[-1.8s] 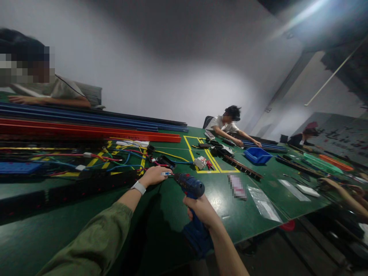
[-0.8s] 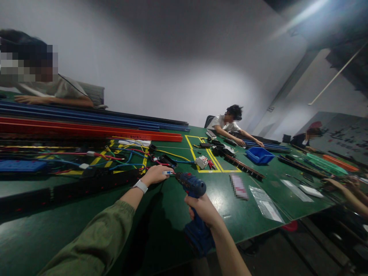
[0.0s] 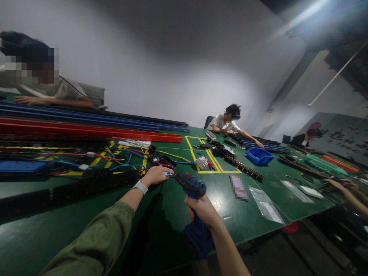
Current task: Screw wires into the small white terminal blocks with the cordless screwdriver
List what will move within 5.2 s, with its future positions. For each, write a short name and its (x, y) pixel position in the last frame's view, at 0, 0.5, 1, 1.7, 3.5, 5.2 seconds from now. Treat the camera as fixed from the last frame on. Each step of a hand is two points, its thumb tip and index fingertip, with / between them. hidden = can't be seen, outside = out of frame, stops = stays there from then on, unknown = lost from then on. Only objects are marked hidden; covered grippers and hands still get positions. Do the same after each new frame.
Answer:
blue cordless screwdriver: (197, 212) (197, 212) (197, 211) (197, 211) (220, 180) (219, 180)
small white terminal block: (168, 174) (169, 174) (168, 174) (169, 174) (169, 201) (146, 204)
long black socket strip: (74, 192) (74, 192) (74, 192) (74, 192) (42, 214) (12, 212)
red, blue and yellow wire harness: (103, 159) (103, 159) (103, 159) (103, 159) (103, 159) (95, 151)
left hand: (169, 176)/(174, 172) (169, 175)/(174, 172) (170, 175)/(174, 172) (169, 176)/(174, 172) (172, 200)/(178, 200) (151, 207)/(155, 205)
right hand: (186, 199)/(187, 199) (186, 200)/(187, 201) (186, 200)/(187, 200) (186, 200)/(187, 201) (226, 185)/(230, 177) (123, 143)/(122, 143)

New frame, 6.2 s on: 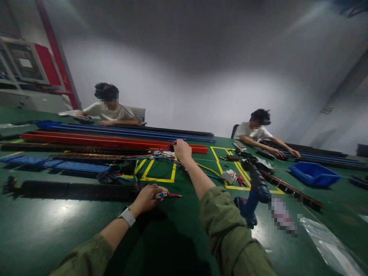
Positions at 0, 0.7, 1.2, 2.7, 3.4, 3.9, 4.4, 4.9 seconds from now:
long black socket strip: hidden (74, 199) (70, 202) (96, 191) (87, 196) stops
red, blue and yellow wire harness: (156, 156) (161, 168) (160, 173) (166, 173) (164, 173) (164, 173) (162, 173) (167, 177)
right hand: (174, 143)/(175, 143) (183, 169)/(182, 168) (180, 183)/(179, 176) (182, 181)/(180, 176) (230, 178)/(235, 173) unknown

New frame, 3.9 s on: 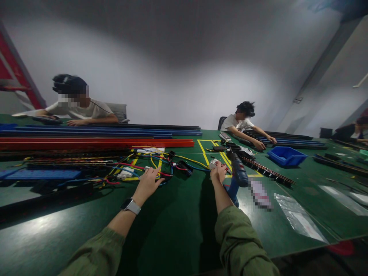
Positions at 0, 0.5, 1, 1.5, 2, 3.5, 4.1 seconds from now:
small white terminal block: hidden hidden (187, 178) (185, 181) (182, 182) (178, 184) (179, 185)
left hand: (164, 177)/(162, 168) (161, 176)/(160, 177) (169, 181)/(171, 183) (172, 183)/(174, 184) (169, 182)/(173, 183) (168, 183)/(173, 184) (172, 185)/(176, 179)

